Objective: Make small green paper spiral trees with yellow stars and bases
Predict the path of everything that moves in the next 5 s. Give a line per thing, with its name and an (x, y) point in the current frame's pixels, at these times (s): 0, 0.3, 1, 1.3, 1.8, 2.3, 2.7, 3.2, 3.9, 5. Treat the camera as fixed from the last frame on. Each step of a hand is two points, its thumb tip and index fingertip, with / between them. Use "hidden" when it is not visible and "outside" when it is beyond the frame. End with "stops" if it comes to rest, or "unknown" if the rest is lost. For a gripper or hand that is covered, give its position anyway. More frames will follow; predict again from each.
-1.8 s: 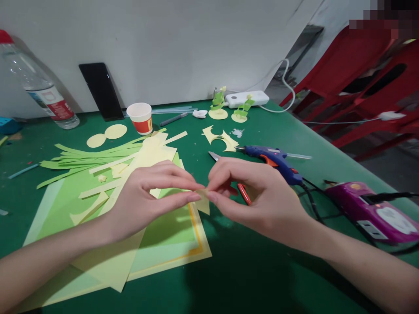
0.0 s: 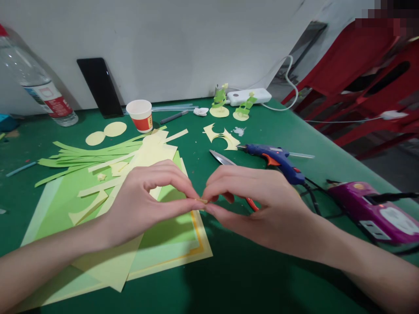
pale yellow paper strip: (203, 201) (204, 205) (201, 207) (199, 214) (198, 216) (205, 230) (200, 228) (192, 244) (199, 238) (206, 259)
left hand: (202, 208)/(198, 209) (199, 197)/(204, 204) (206, 212)/(196, 215) (212, 221)/(191, 220) (213, 229)/(193, 224) (205, 207)/(207, 215) (204, 218)/(203, 221) (211, 220)/(202, 219) (209, 216)/(212, 222) (214, 227)/(211, 236)
right hand: (207, 203)/(205, 211) (208, 199)/(207, 207) (211, 216)/(204, 213) (209, 215)/(210, 224) (206, 218)/(206, 224) (208, 202)/(210, 209) (208, 195)/(211, 208) (208, 207)/(211, 220) (211, 203)/(209, 209) (211, 215)/(211, 212)

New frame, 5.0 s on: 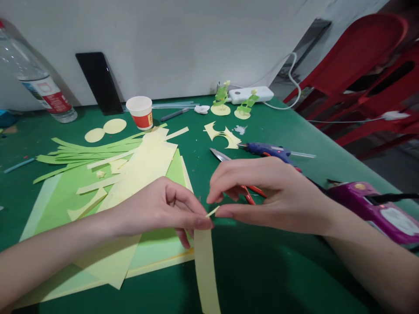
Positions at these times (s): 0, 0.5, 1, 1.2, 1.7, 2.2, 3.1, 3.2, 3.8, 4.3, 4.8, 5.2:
pale yellow paper strip: (205, 257) (203, 253) (203, 248) (199, 251) (203, 247) (208, 246) (211, 210) (209, 209) (207, 215) (213, 204) (217, 198) (219, 206)
left hand: (214, 225)/(211, 234) (212, 225)/(214, 235) (213, 233)/(207, 232) (211, 229)/(210, 228) (211, 233)/(205, 230) (212, 236)/(220, 249) (212, 236)/(203, 230) (212, 243)/(200, 228) (215, 221)/(225, 234) (216, 222)/(211, 226) (215, 220)/(214, 229) (213, 217)/(217, 231)
right hand: (211, 213)/(211, 210) (214, 204)/(216, 213) (212, 217)/(214, 219) (214, 208)/(213, 216) (215, 224)/(209, 220) (219, 214)/(213, 220) (214, 218)/(210, 214) (211, 217)/(209, 214) (217, 201)/(217, 205) (217, 197)/(221, 204) (223, 195)/(225, 200) (239, 201)/(233, 210)

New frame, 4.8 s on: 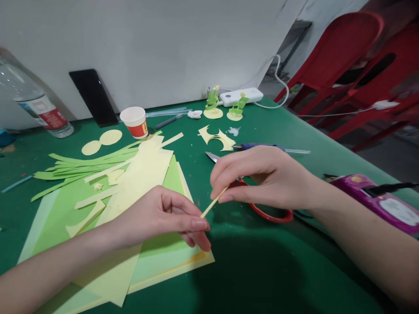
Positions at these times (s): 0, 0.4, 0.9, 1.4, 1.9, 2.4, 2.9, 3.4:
pale yellow paper strip: (211, 205) (214, 214) (204, 190) (205, 182) (203, 190) (208, 191) (207, 186) (209, 190)
left hand: (212, 228)/(211, 238) (208, 226)/(213, 240) (191, 200)/(192, 204) (185, 191)/(183, 189) (185, 198)/(189, 198) (183, 199)/(188, 201) (187, 196)/(184, 196) (186, 200)/(182, 195)
right hand: (216, 202)/(219, 207) (231, 208)/(226, 217) (216, 190)/(229, 196) (217, 183)/(233, 190) (219, 189)/(217, 191) (222, 183)/(245, 204) (223, 192)/(246, 203) (223, 196)/(244, 204)

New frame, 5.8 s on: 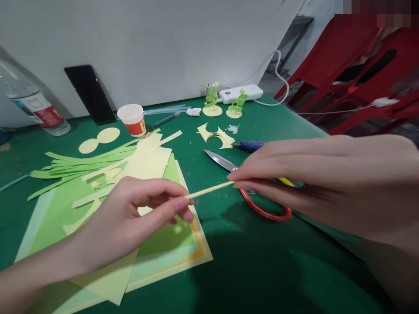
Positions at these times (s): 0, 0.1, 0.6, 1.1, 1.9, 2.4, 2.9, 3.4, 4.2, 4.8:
pale yellow paper strip: (210, 189) (210, 195) (213, 202) (217, 217) (221, 205) (218, 196) (220, 198) (225, 201) (233, 199) (224, 199)
left hand: (184, 204)/(197, 217) (189, 207)/(204, 227) (200, 219)/(204, 249) (210, 235)/(225, 260) (206, 230)/(209, 247) (202, 218)/(206, 232) (200, 225)/(203, 236) stops

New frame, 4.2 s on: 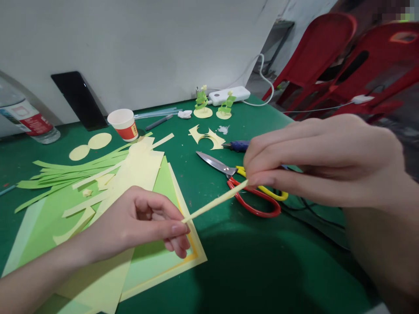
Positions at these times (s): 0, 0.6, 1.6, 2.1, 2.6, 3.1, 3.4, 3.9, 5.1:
pale yellow paper strip: (216, 201) (209, 202) (216, 200) (209, 200) (209, 200) (205, 210) (213, 199) (205, 198) (197, 206)
left hand: (189, 229)/(192, 243) (187, 228)/(192, 240) (189, 223)/(193, 250) (188, 219)/(192, 249) (187, 220)/(181, 261) (188, 221)/(172, 254) (189, 221)/(183, 251) (187, 216)/(189, 248) (177, 228)/(185, 219)
right hand: (252, 182)/(266, 195) (236, 186)/(245, 201) (242, 200)/(239, 206) (235, 188)/(239, 198) (236, 191)/(239, 197) (243, 192)/(241, 203) (234, 208)/(221, 189) (222, 187)/(236, 204) (211, 203)/(213, 216)

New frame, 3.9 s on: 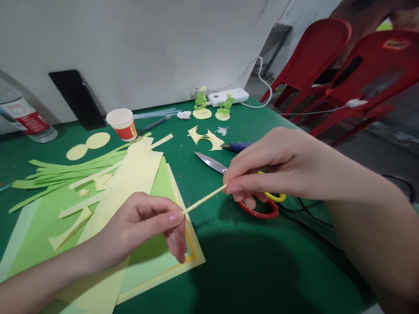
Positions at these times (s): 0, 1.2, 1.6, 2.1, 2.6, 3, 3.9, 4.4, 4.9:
pale yellow paper strip: (205, 199) (196, 206) (197, 201) (192, 210) (190, 214) (186, 223) (173, 210) (168, 211) (181, 207)
left hand: (186, 217)/(189, 249) (176, 228)/(184, 220) (160, 224)/(175, 205) (163, 217)/(173, 213) (168, 214)/(171, 217) (179, 223)/(184, 231) (174, 195)/(174, 205) (176, 198)/(172, 206) (184, 210)/(177, 216)
right hand: (222, 188)/(236, 205) (210, 204)/(212, 217) (209, 199)/(206, 211) (209, 222)/(204, 231) (193, 224)/(182, 228) (185, 233)/(185, 233) (168, 216)/(173, 212) (171, 217)/(173, 205) (180, 219)/(186, 214)

